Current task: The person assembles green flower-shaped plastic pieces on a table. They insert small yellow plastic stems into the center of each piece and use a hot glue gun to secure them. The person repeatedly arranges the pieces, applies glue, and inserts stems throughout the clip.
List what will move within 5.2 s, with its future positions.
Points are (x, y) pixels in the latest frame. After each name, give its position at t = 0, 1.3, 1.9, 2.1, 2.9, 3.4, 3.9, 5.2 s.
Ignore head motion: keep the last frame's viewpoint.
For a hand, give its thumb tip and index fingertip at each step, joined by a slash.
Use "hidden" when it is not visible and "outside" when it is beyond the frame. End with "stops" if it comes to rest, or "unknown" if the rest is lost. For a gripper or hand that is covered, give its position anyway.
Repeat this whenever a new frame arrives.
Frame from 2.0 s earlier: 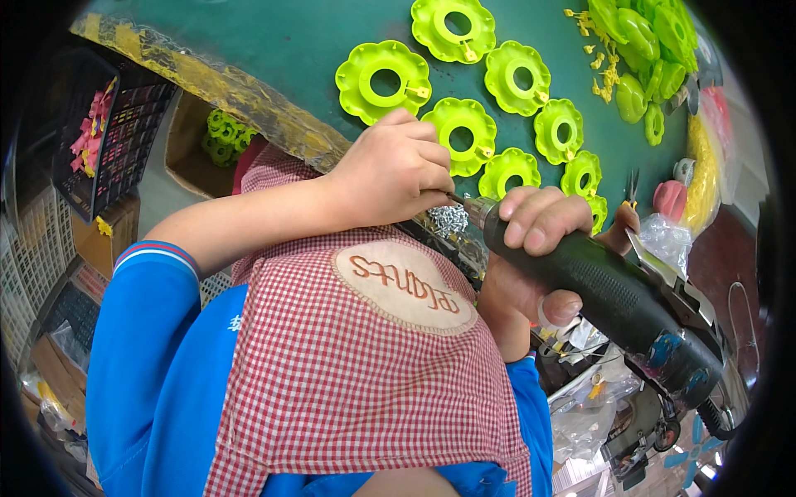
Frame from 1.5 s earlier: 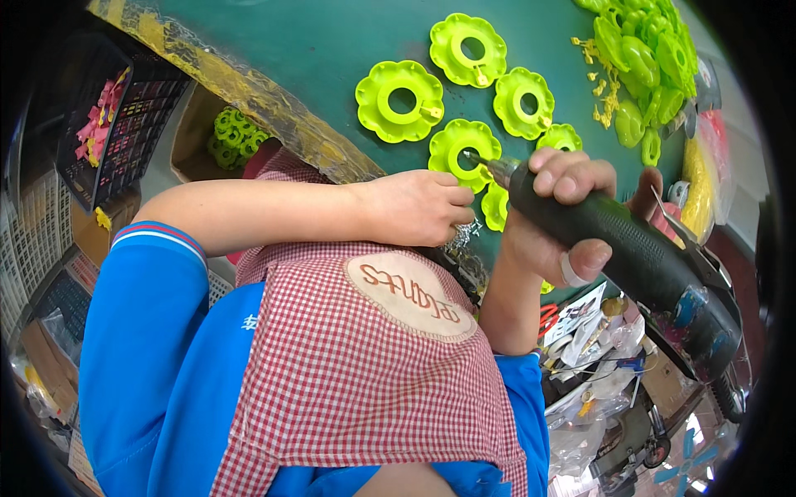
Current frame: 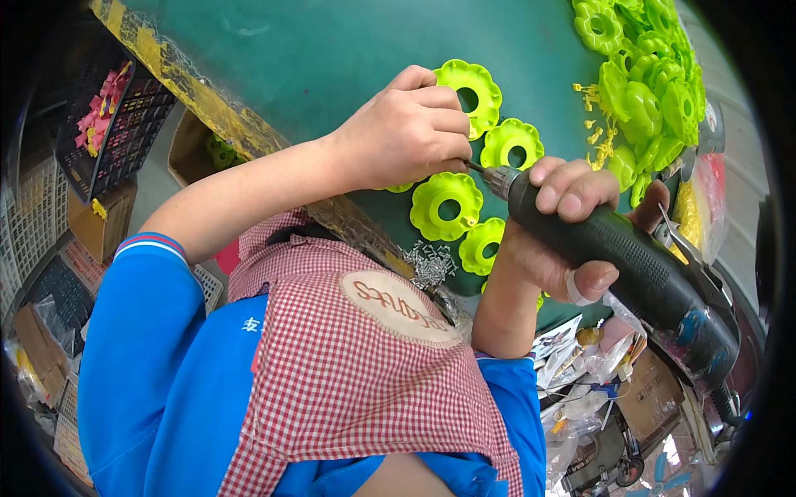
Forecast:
black electric screwdriver: (609, 255) (556, 361) (559, 370) (563, 367) (633, 275) (634, 245) (624, 325) (552, 360)
left hand: (451, 166)/(458, 154) (437, 267)/(443, 257) (439, 272)/(449, 266) (434, 259)/(443, 251) (509, 167)/(514, 157) (508, 170)/(514, 161) (528, 231)/(537, 223) (443, 264)/(453, 261)
right hand: (604, 314)/(672, 182) (533, 392)/(599, 311) (537, 418)/(609, 326) (542, 412)/(614, 324) (618, 262)/(664, 222) (611, 229)/(648, 183) (612, 359)/(658, 293) (526, 381)/(576, 303)

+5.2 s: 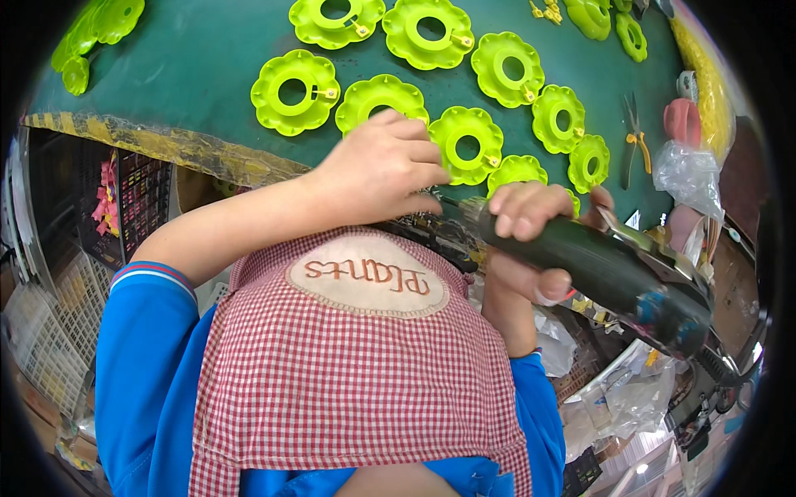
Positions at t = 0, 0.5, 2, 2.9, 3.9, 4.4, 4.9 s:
black electric screwdriver: (591, 261) (618, 287) (685, 191) (678, 278) (675, 253) (674, 253) (668, 257)
left hand: (423, 190)/(432, 181) (435, 204)/(448, 195) (537, 140)/(540, 139) (565, 183)/(603, 182) (574, 173)/(573, 160) (573, 172)/(573, 158) (407, 148)/(467, 66)
right hand: (556, 304)/(595, 163) (587, 347)/(646, 200) (663, 165)/(683, 144) (666, 283)/(672, 222) (663, 242)/(683, 212) (663, 249)/(678, 212) (545, 224)/(597, 205)

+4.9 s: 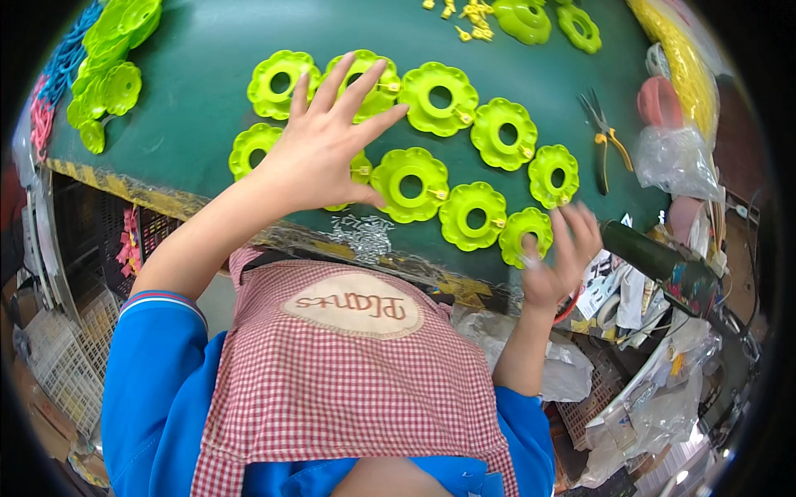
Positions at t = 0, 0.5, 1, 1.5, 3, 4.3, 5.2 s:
green flower ring with yellow stem: (281, 83) (181, 125) hidden hidden hidden hidden hidden
green flower ring with yellow stem: (361, 84) (236, 90) hidden hidden hidden hidden hidden
green flower ring with yellow stem: (438, 98) (306, 72) (140, 233) hidden hidden hidden hidden
green flower ring with yellow stem: (504, 133) (380, 68) (163, 193) hidden hidden hidden hidden
green flower ring with yellow stem: (553, 175) (454, 69) (185, 137) hidden hidden hidden hidden
green flower ring with yellow stem: (257, 153) (180, 183) hidden hidden hidden hidden hidden
green flower ring with yellow stem: (346, 174) (241, 160) hidden hidden hidden hidden hidden
green flower ring with yellow stem: (409, 184) (304, 143) (170, 251) hidden hidden hidden hidden
green flower ring with yellow stem: (474, 215) (385, 154) (213, 215) hidden hidden hidden hidden
green flower ring with yellow stem: (525, 236) (478, 143) (253, 135) hidden hidden hidden hidden
green flower-shaped bowl: hidden hidden hidden hidden hidden outside (304, 66)
left hand: (368, 194)/(404, 109) (281, 164)/(275, 99) (195, 267)/(178, 249) (181, 215)/(176, 207) (236, 15)/outside outside (310, 68)/(307, 26)
right hand: (515, 246)/(566, 217) (387, 140)/(388, 77) (210, 210)/(178, 183) (215, 150)/(201, 131) outside outside outside

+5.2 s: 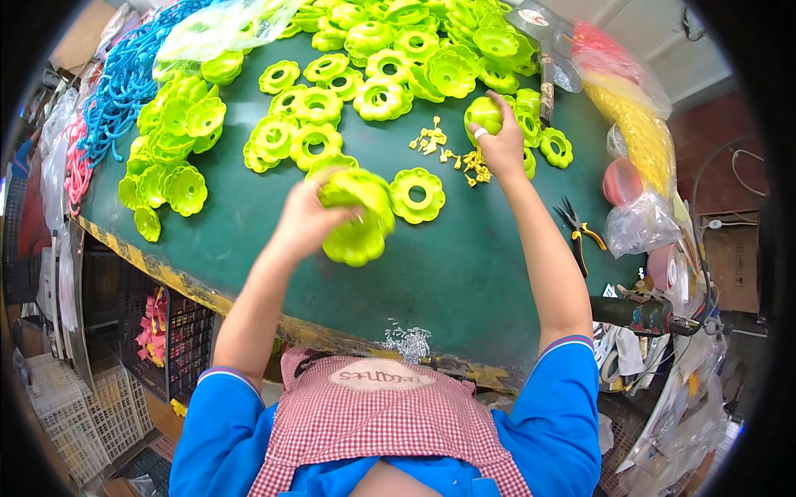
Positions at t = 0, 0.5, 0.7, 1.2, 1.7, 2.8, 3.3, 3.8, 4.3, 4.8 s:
green flower-shaped bowl: (356, 211) (374, 246) (412, 272) (456, 270) (453, 265) hidden hidden hidden hidden hidden
green flower-shaped bowl: (484, 119) (446, 244) (464, 255) hidden hidden hidden hidden hidden hidden hidden
green flower-shaped bowl: (514, 161) (514, 161) (510, 157) (516, 231) (451, 290) hidden hidden hidden hidden hidden
green flower-shaped bowl: hidden hidden hidden hidden hidden (438, 81) (435, 111) (245, 98) (261, 156) hidden
green flower-shaped bowl: hidden hidden hidden hidden hidden hidden (496, 71) (420, 62) (270, 144) hidden
left hand: (362, 214)/(355, 176) (376, 230)/(364, 206) (417, 258)/(411, 228) (449, 255)/(448, 219) (451, 272)/(446, 212) (302, 80)/(308, 65) (425, 99)/(436, 84) (235, 97)/(226, 76) (267, 162)/(238, 128) (130, 101)/(127, 106)
right hand: (469, 125)/(488, 92) (441, 277)/(439, 264) (506, 163)/(527, 142) (516, 260)/(549, 239) (443, 294)/(462, 266) (444, 80)/(456, 54) (503, 67)/(524, 61) (416, 55)/(424, 47) (275, 162)/(287, 119) (333, 163)/(326, 127)

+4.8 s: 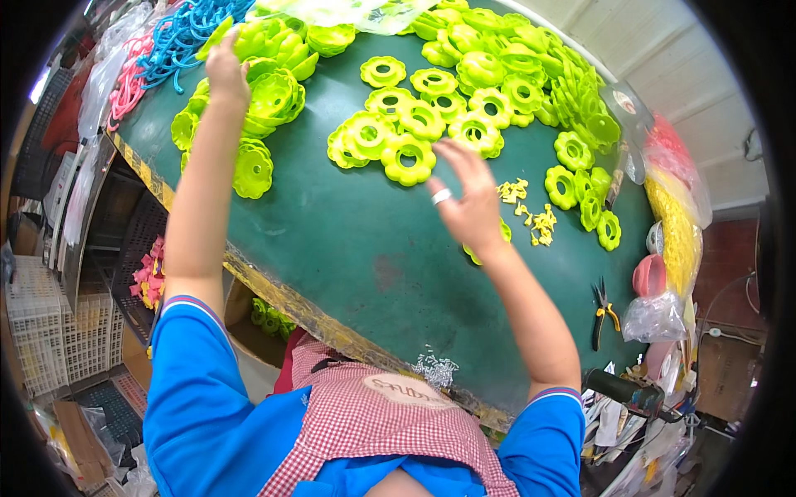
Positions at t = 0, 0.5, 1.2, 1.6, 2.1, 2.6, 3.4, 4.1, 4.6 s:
green flower ring: (488, 240) (488, 240) (520, 326) (514, 339) (509, 362) (513, 373) (518, 388) stops
green flower ring: hidden (434, 192) (468, 268) (475, 304) (481, 331) (492, 356) (500, 363) stops
green flower ring: hidden hidden (425, 229) (425, 229) (425, 229) (425, 229) (455, 298) (474, 319) (465, 322)
green flower ring: hidden (447, 190) (447, 190) (447, 190) (447, 190) (447, 190) (447, 190) (468, 282) (422, 315)
green flower ring: (408, 159) (381, 220) (365, 259) (365, 259) (365, 259) (365, 259) (381, 289) (386, 288) (337, 276)
green flower ring: hidden (382, 167) (377, 209) stops
left hand: (230, 30)/(221, 34) (375, 212)/(380, 169) (457, 278)/(468, 247) (458, 317)/(466, 311) (461, 346)/(477, 338) (386, 294)/(391, 287) (376, 306)/(373, 295) (448, 300)/(458, 287) (323, 282)/(325, 268)
right hand: (431, 183)/(437, 146) (445, 222)/(440, 196) (494, 341)/(510, 321) (524, 359)/(532, 351) (502, 378)/(512, 372) (503, 345)/(509, 333) (461, 313)/(463, 304) (480, 337)/(477, 326) (433, 330)/(424, 316)

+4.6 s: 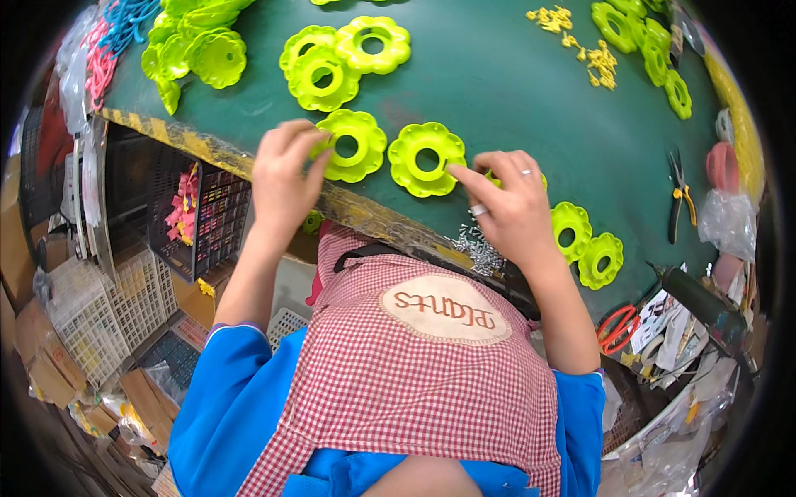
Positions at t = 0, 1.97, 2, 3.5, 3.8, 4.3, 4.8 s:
green flower ring: (516, 180) (525, 199) stops
green flower ring: (348, 144) (389, 138) stops
green flower ring: (372, 45) (528, 81) (548, 95) (622, 198) (630, 200) (630, 207) (630, 207)
green flower ring: (323, 78) (407, 54) (429, 57) (600, 162) stops
green flower ring: (308, 50) (308, 50) (308, 50) (308, 50) (456, 71) (529, 118) (536, 125)
green flower ring: outside outside outside outside outside (423, 4) (437, 48)
green flower ring: outside outside outside outside outside outside (369, 32)
left hand: (327, 152)/(323, 133) (404, 78)/(417, 25) (422, 79)/(442, 28) (576, 188)/(589, 164) (454, 88)/(448, 74) (428, 46)/(416, 1) (372, 43)/(362, 35)
right hand: (476, 193)/(461, 174) (537, 77)/(533, 50) (560, 87)/(557, 64) (606, 208)/(617, 208) (616, 191)/(622, 188) (540, 136)/(543, 118) (456, 67)/(448, 56)

